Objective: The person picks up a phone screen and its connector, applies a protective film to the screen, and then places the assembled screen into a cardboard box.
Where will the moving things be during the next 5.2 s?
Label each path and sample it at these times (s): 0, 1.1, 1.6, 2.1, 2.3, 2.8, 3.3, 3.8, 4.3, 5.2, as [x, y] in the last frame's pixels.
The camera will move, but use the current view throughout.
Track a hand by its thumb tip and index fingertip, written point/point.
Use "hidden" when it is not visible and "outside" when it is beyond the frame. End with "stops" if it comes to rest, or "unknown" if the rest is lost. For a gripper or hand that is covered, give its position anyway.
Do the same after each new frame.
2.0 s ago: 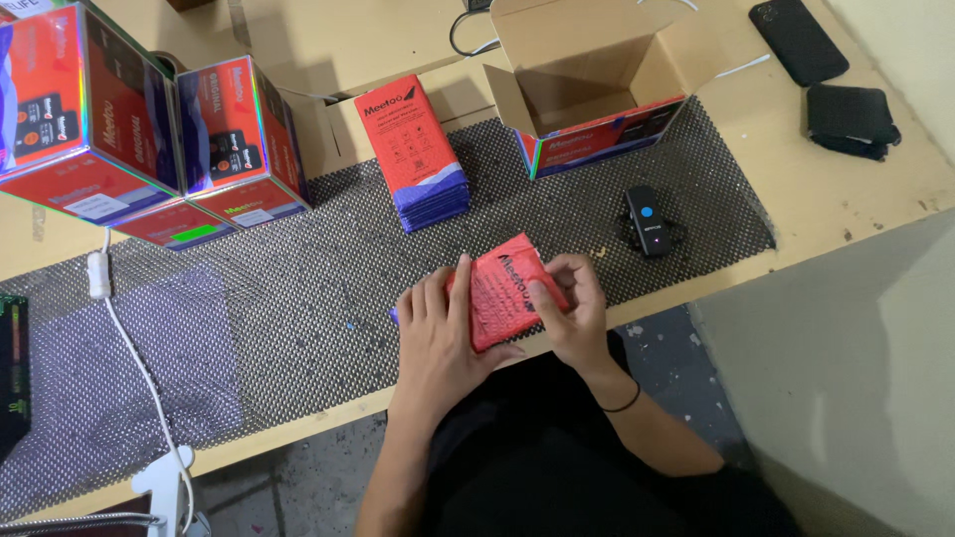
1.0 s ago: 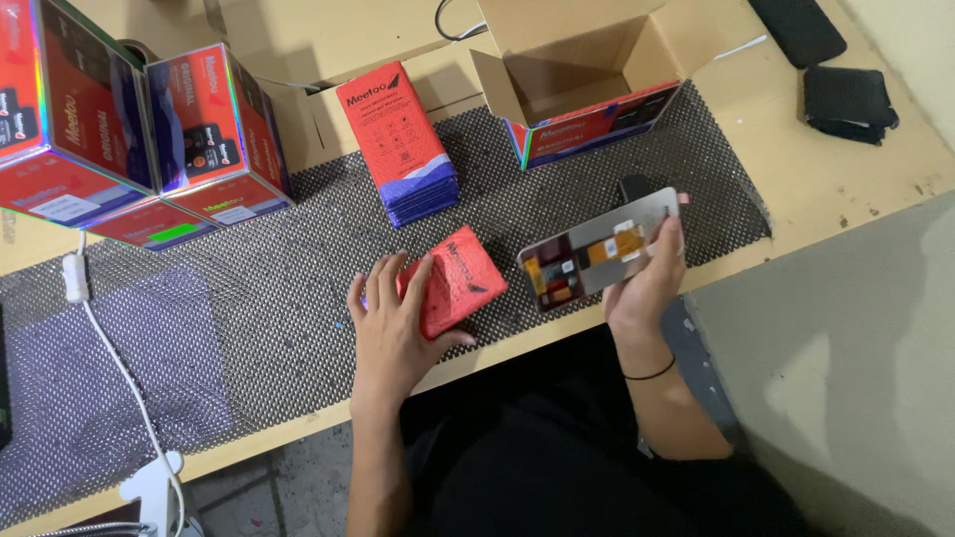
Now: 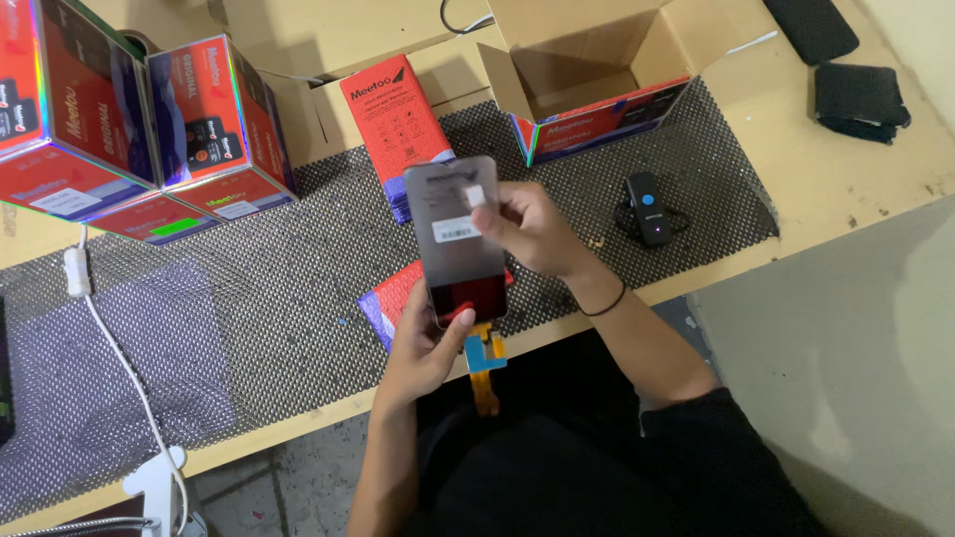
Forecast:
phone screen with flex cable: [457, 242] [457, 199] [453, 203] [448, 207] [424, 198] [446, 107] [451, 134] stops
left hand: [471, 312]/[464, 273] [474, 302]/[486, 324] [482, 300]/[485, 330] [496, 296]/[490, 295] [478, 293]/[484, 290] [490, 320]/[469, 289] [541, 355]/[527, 340] [542, 364]/[529, 340] [533, 368]/[512, 343] [526, 386]/[515, 358]
right hand: [463, 210]/[495, 242] [461, 219]/[462, 229] [459, 221]/[461, 234] [447, 223]/[454, 239] [429, 220]/[435, 230] [448, 131]/[444, 140] [456, 148]/[449, 156] [456, 149]/[455, 163] [472, 151]/[456, 130] [460, 155]/[454, 149]

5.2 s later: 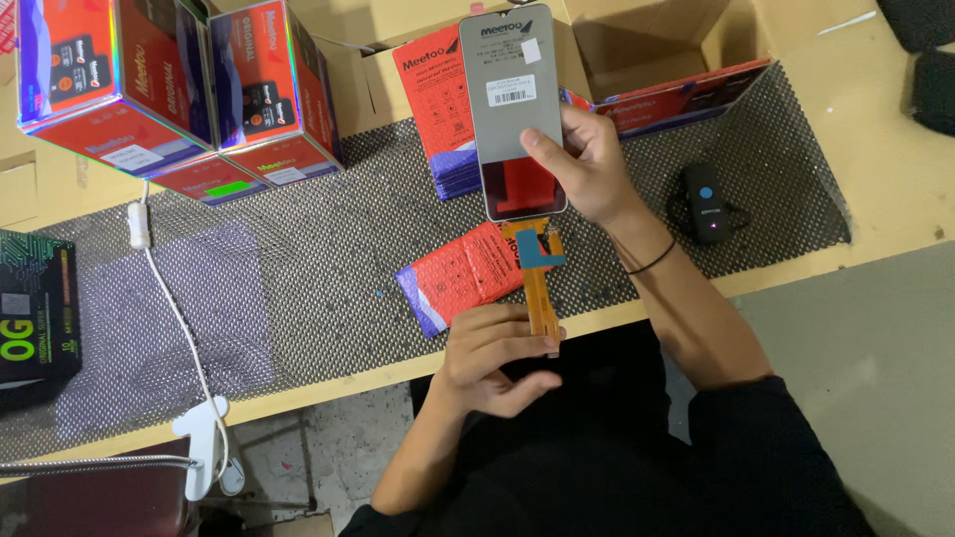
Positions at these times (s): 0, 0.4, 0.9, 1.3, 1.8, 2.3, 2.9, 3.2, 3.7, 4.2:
phone screen with flex cable: [513, 113] [476, 188] [482, 229] [487, 283] [504, 256] [499, 224] [543, 241] [539, 246] [529, 246] [481, 222]
clear printed protective film: hidden hidden hidden hidden hidden [499, 224] [543, 237] [539, 243] [529, 243] [480, 244]
left hand: [565, 377]/[556, 347] [524, 338]/[502, 306] [523, 340]/[505, 331] [524, 340]/[500, 306] [527, 315]/[523, 291] [463, 293]/[442, 274] [558, 315]/[527, 283] [557, 309]/[529, 286] [550, 303]/[532, 288] [515, 284]/[495, 274]
right hand: [515, 133]/[510, 126] [485, 191]/[486, 219] [509, 235]/[497, 264] [520, 253]/[507, 288] [533, 256]/[525, 264] [586, 169]/[575, 142] [567, 144]/[553, 116] [558, 154]/[553, 131] [542, 158]/[538, 142] [507, 260]/[515, 256]

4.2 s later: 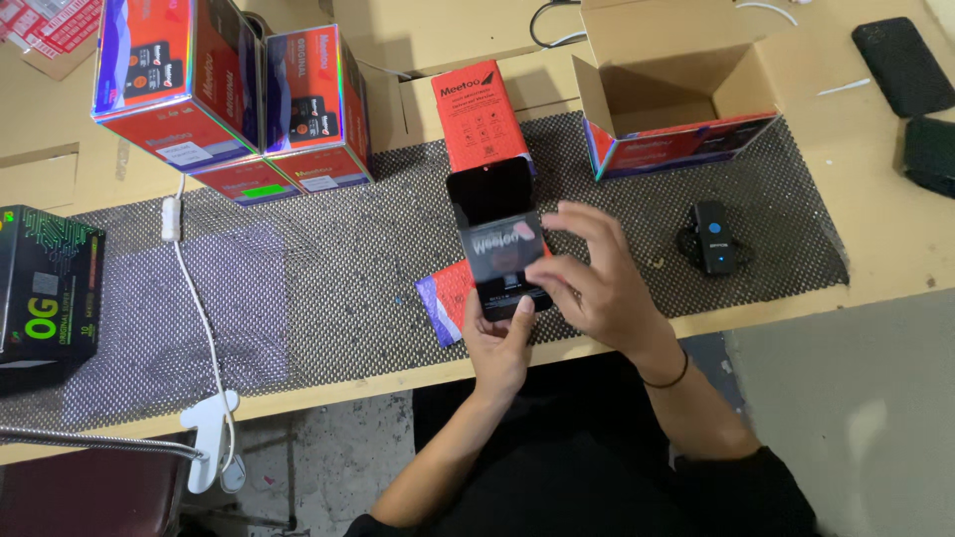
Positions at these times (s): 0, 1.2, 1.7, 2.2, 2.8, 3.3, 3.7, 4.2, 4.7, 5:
clear printed protective film: [504, 254] [582, 299] [582, 299] [501, 341] [483, 353] [477, 361] [480, 357] [476, 346] [474, 354] [476, 354]
left hand: [528, 299]/[509, 288] [524, 306]/[497, 288] [522, 306]/[496, 290] [515, 294]/[492, 273] [503, 317]/[491, 281] [493, 295]/[504, 288] [503, 320]/[501, 294] [509, 306]/[493, 289] [519, 293]/[487, 270] [532, 297]/[483, 268]
right hand: [529, 271]/[537, 267] [669, 270]/[668, 275] [668, 271]/[664, 278] [522, 404]/[527, 409] [462, 446]/[448, 438] [460, 458]/[455, 444] [462, 452]/[459, 438] [464, 439]/[458, 427] [465, 443]/[464, 441] [472, 441]/[471, 439]

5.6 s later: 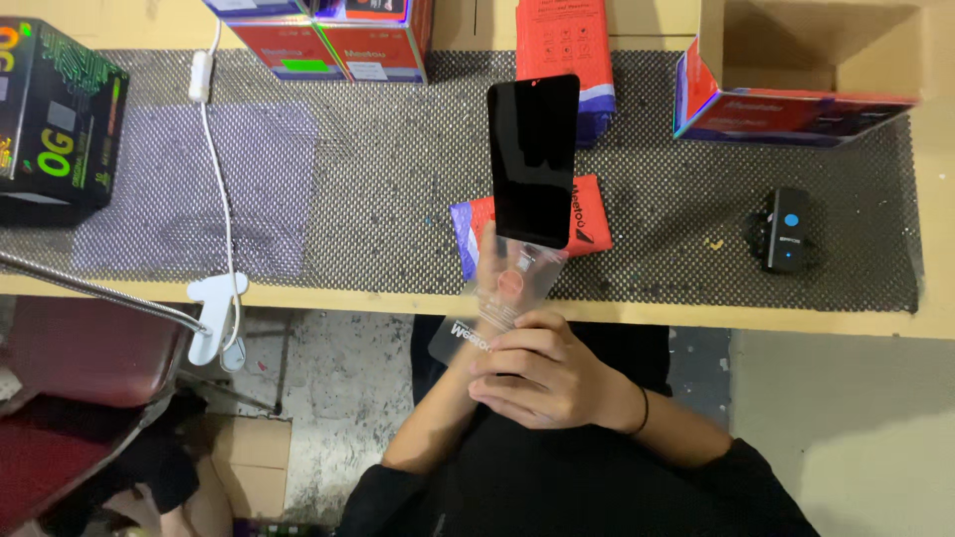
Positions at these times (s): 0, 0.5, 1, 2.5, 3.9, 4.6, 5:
phone screen with flex cable: [533, 161] [534, 156] [538, 157] [541, 154] [557, 166] [575, 177] [616, 220]
clear printed protective film: [500, 300] [506, 297] [506, 296] [504, 298] [557, 163] [576, 174] [616, 220]
left hand: [524, 247]/[499, 216] [528, 238]/[508, 218] [517, 229]/[505, 202] [530, 232]/[504, 196] [527, 241]/[526, 206] [537, 249]/[542, 216] [546, 265]/[566, 233]
right hand: [472, 389]/[475, 388] [483, 384]/[485, 381] [489, 378]/[491, 377] [491, 381]/[496, 379] [571, 253]/[556, 237] [677, 133]/[655, 84] [676, 163]/[671, 166]

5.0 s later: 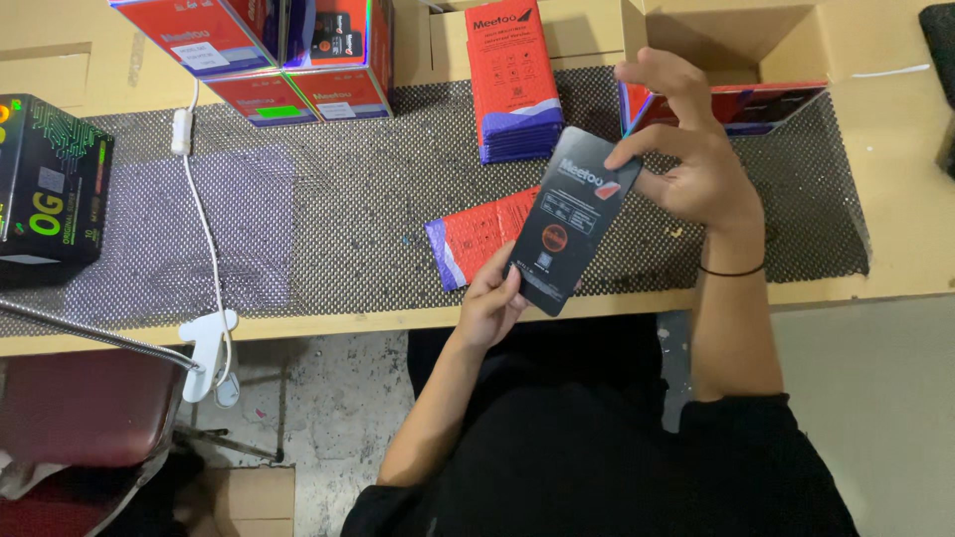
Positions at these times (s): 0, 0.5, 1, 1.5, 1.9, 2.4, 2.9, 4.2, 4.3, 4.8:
phone screen with flex cable: [573, 221] [571, 226] [526, 217] [516, 214] [516, 210] [518, 208] [518, 209] [518, 210] [519, 210] [580, 246]
small black barcode scanner: [734, 208] [734, 208] [734, 208] [725, 215] [668, 285] [631, 296] [636, 314] [711, 195] [714, 196] [719, 189]
left hand: [518, 271]/[533, 240] [501, 257]/[547, 238] [520, 254]/[518, 225] [510, 253]/[503, 224] [512, 252]/[505, 232] [514, 253]/[506, 230] [514, 250]/[506, 227] [513, 253]/[506, 226] [513, 254]/[508, 227] [545, 277]/[556, 247]
right hand: [614, 162]/[609, 165] [590, 194]/[591, 172] [637, 207]/[654, 169] [714, 217]/[727, 203] [659, 284]/[668, 264] [610, 302]/[625, 279] [618, 313]/[630, 293] [693, 214]/[717, 185] [693, 211]/[721, 182] [616, 247]/[668, 181]

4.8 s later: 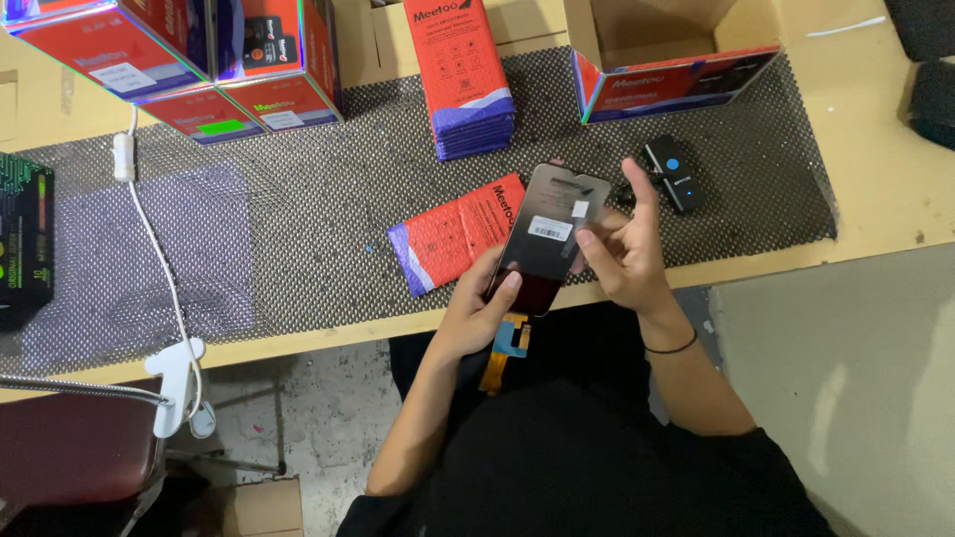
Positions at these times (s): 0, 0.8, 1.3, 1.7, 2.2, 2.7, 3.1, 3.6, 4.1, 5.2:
red padded Meetoo sleeve: [461, 233] [481, 233] [482, 231] [491, 223] [505, 220] [577, 159] [679, 48] [685, 54] stops
phone screen with flex cable: [548, 239] [616, 167] [602, 178] [556, 196] hidden hidden hidden hidden hidden hidden
red padded Meetoo sleeve: [460, 63] [460, 63] [460, 63] [460, 63] [460, 63] [460, 63] [460, 63] [460, 63] [480, 131] [498, 253]
left hand: [515, 274]/[523, 241] [522, 274]/[483, 186] [535, 270]/[491, 179] [539, 250]/[495, 181] [447, 237]/[445, 215] [483, 248]/[451, 222] [491, 242]/[468, 210] [493, 244]/[476, 219] [443, 246]/[435, 198] [509, 281]/[490, 215]
right hand: [584, 236]/[630, 163] [648, 187]/[698, 157] [633, 195]/[684, 154] [558, 240]/[570, 196] [559, 225]/[587, 178] [597, 162]/[564, 168] [716, 36]/[686, 30] [572, 97]/[558, 74] [493, 184]/[485, 190] [588, 238]/[575, 229]

